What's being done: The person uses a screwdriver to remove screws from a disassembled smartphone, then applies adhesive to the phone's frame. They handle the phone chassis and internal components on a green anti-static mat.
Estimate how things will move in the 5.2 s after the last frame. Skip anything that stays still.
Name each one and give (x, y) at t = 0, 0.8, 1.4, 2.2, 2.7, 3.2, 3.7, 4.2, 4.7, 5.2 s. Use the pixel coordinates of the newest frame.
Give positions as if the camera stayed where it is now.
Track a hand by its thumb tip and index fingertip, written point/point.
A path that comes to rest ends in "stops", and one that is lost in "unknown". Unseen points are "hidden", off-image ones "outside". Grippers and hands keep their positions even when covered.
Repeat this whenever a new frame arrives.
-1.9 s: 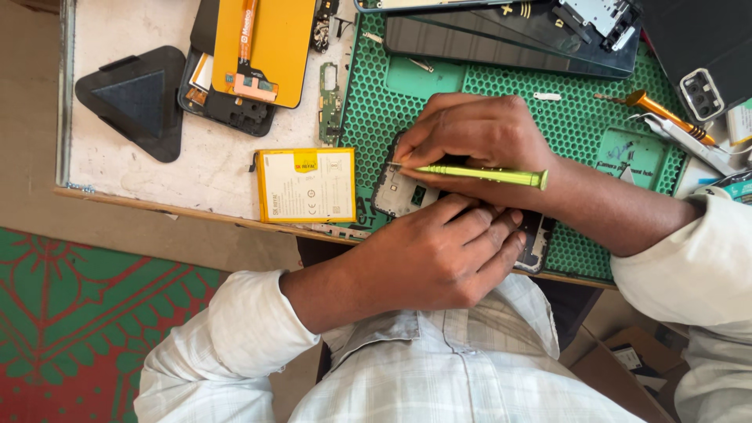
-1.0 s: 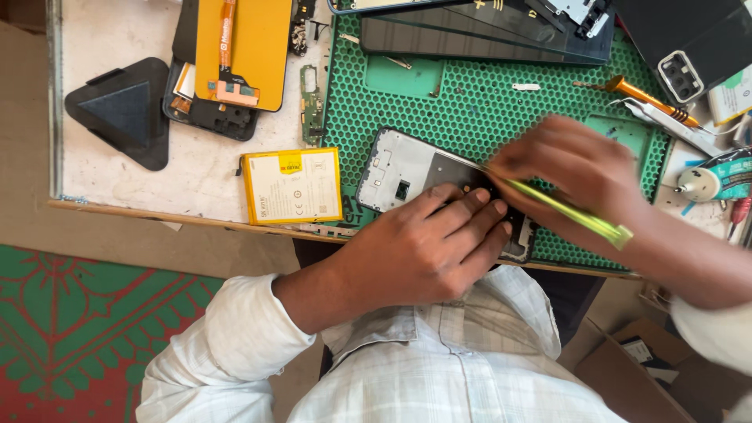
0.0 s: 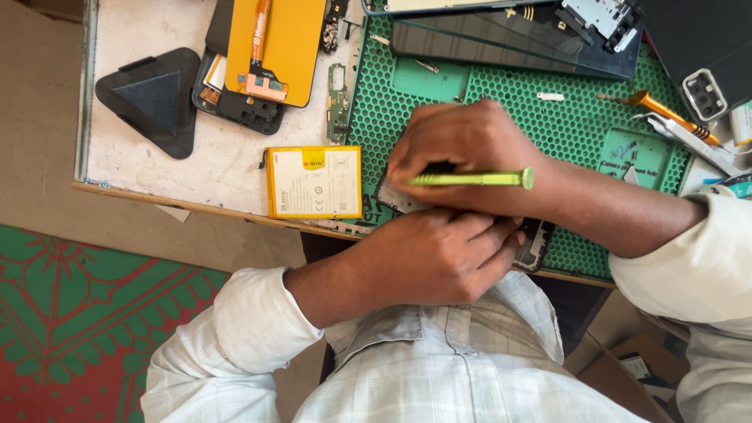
silver and black phone chassis: (452, 209) (456, 180) (441, 181) (424, 280) (439, 311) (473, 316) (457, 238) (443, 161) (436, 160) (449, 177)
lime green screwdriver: (465, 180) (603, 231) (609, 236) (637, 263) (656, 269) (679, 310) (599, 241) (566, 153) (576, 164) (576, 164)
left hand: (488, 257)/(509, 231) (487, 249)/(509, 219) (478, 264)/(500, 241) (453, 350)/(456, 175) (418, 355)/(398, 192) (485, 405)/(435, 225) (481, 333)/(356, 149) (432, 206)/(369, 146) (389, 180)/(386, 150) (392, 194)/(405, 166)
right hand: (403, 188)/(406, 174) (538, 207)/(547, 189) (527, 204)/(526, 172) (523, 246)/(508, 215) (531, 248)/(518, 222) (511, 241)/(554, 217) (540, 180)/(575, 182) (536, 196)/(581, 202) outside outside

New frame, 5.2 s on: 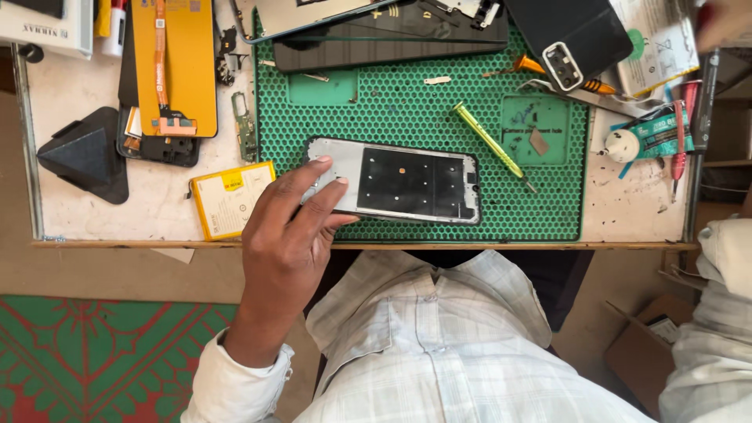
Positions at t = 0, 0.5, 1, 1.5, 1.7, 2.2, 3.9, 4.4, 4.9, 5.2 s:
silver and black phone chassis: (394, 181) (395, 186) (392, 186) (382, 178) (382, 178) (382, 178) (382, 178) (382, 178) (382, 178) (373, 172)
beige cleaning cloth: (709, 70) (718, 77) (727, 83) outside outside outside (607, 401) outside (662, 399) (668, 307)
thin grey metal plate: hidden hidden (710, 29) (695, 40) (691, 42) outside (606, 341) hidden hidden hidden
left hand: (342, 207)/(342, 180) (352, 214)/(345, 184) (348, 223)/(347, 189) (335, 220)/(336, 187) (331, 219)/(330, 186) (329, 217)/(326, 181) unknown
right hand: (734, 1)/(712, 33) outside/(727, 24) outside/(745, 33) (692, 85)/(740, 54) (663, 99)/(731, 41) outside (615, 355)/(602, 350) outside (626, 370)/(625, 361) (596, 272)/(591, 256)

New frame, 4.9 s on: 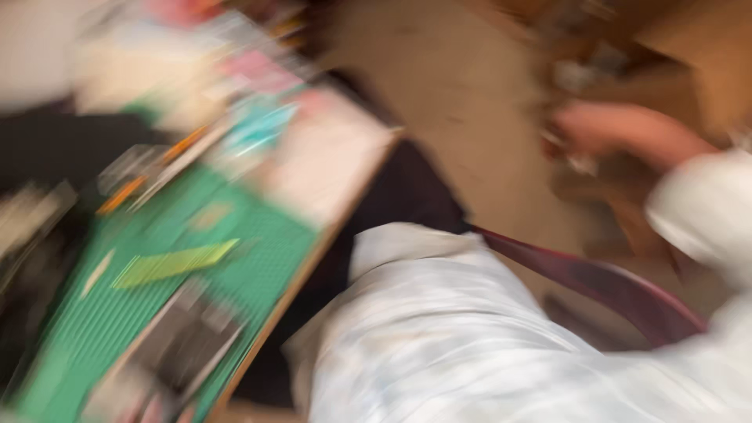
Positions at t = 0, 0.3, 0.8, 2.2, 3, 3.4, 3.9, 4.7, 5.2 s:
silver and black phone chassis: (167, 352) (169, 346) (168, 376) (181, 368) (183, 363) (185, 356) (187, 359) (192, 361) (185, 358)
beige cleaning cloth: (579, 161) (473, 138) (258, 234) (230, 255) (199, 271) (270, 194) (266, 208) (219, 270) (263, 218)
left hand: (191, 365)/(149, 355) (233, 371)/(189, 358) (210, 383)/(196, 362) (231, 367)/(218, 347) (236, 360)/(217, 339) (236, 355)/(220, 340) (238, 357)/(222, 340) (244, 361)/(226, 341) (236, 359)/(223, 339)
right hand: (554, 159)/(549, 152) (419, 166)/(407, 158) (223, 262)/(213, 254) (217, 279)/(206, 273) (173, 315)/(156, 309) (257, 226)/(243, 219) (248, 242)/(230, 235) (198, 301)/(182, 296) (246, 247)/(227, 242)

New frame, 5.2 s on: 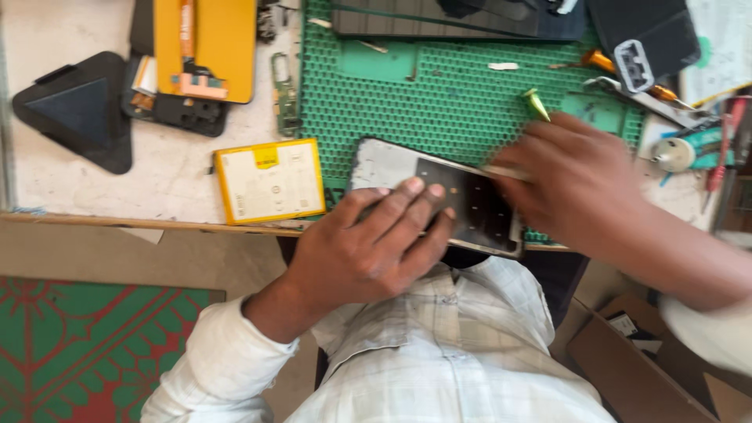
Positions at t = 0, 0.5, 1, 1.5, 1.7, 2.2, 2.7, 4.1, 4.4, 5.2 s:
silver and black phone chassis: (441, 195) (441, 197) (442, 189) (434, 197) (444, 286) (483, 332) (398, 225) (391, 239) (411, 256) (412, 265)
teal and white glue tube: (693, 150) (693, 150) (693, 150) (693, 150) (693, 150) (693, 150) (693, 150) (621, 164) (536, 222) (514, 233)
beige cleaning cloth: (508, 173) (531, 181) (533, 174) (554, 252) (587, 271) (576, 283) (699, 61) stops
left hand: (430, 232)/(441, 210) (430, 227)/(441, 210) (429, 222)/(439, 205) (428, 268)/(452, 259) (412, 403)/outside (494, 410)/(433, 364) (331, 290)/(313, 194) (447, 270)/(364, 208) (462, 280)/(401, 234) (464, 283)/(402, 251)
right hand: (494, 176)/(494, 158) (516, 183)/(520, 167) (506, 171)/(514, 157) (521, 217)/(523, 173) (534, 224)/(517, 195) (535, 245)/(520, 221) (727, 72)/(746, 57) (577, 174)/(603, 151) (531, 218)/(543, 188) (515, 219)/(526, 200)

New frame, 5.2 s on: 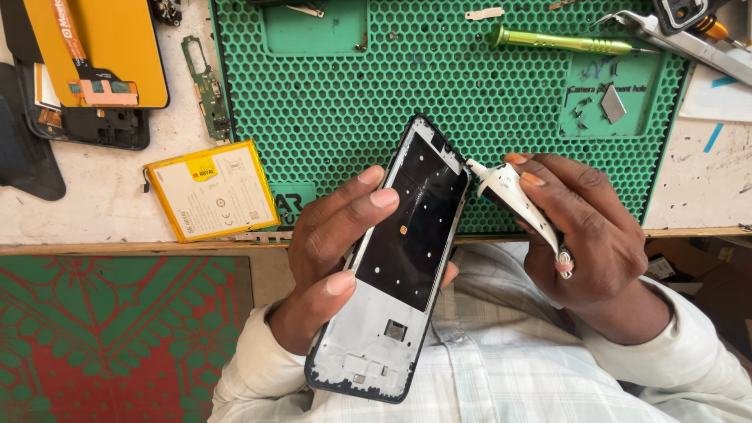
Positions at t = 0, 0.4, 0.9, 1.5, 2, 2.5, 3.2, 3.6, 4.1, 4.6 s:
silver and black phone chassis: (390, 261) (391, 259) (387, 253) (381, 249) (359, 196) (393, 222) (400, 240) (397, 243) stops
teal and white glue tube: (521, 206) (525, 202) (616, 169) (645, 148) (668, 116) (549, 109) (543, 127) (537, 134) (535, 143) (540, 142)
left hand: (460, 267)/(360, 264) (460, 266)/(365, 259) (458, 274)/(368, 239) (453, 278)/(358, 234) (449, 223)/(313, 156) (472, 228)/(350, 202) (486, 242)/(360, 220) (481, 246)/(365, 221) (477, 250)/(366, 224) (478, 250)/(362, 229)
right hand: (524, 186)/(535, 166) (539, 189)/(537, 161) (610, 171)/(648, 124) (729, 196)/(670, 129) (673, 136)/(673, 102) (539, 117)/(558, 69) (524, 135)/(546, 94) (526, 140)/(546, 102) (524, 152)/(542, 113) (548, 146)/(544, 108)

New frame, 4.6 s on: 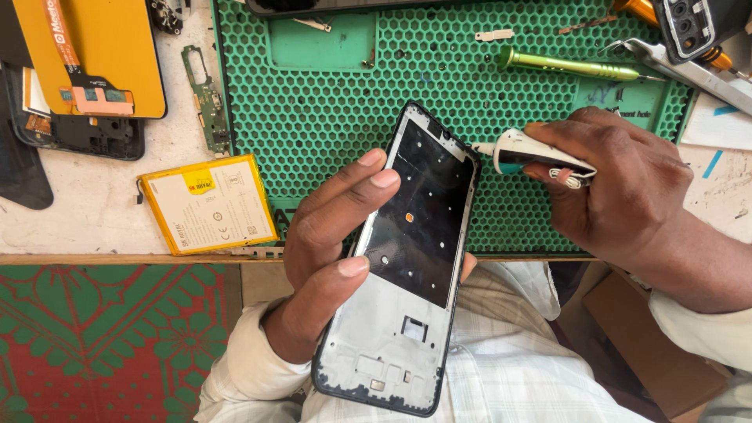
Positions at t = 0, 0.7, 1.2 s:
silver and black phone chassis: (398, 261) (397, 261) (378, 209)
teal and white glue tube: (541, 156) (558, 150) (642, 130)
left hand: (478, 265)/(366, 248) (482, 267)/(366, 248) (442, 268)/(278, 150)
right hand: (548, 161)/(546, 124) (554, 152)/(574, 122) (629, 150)/(636, 116)

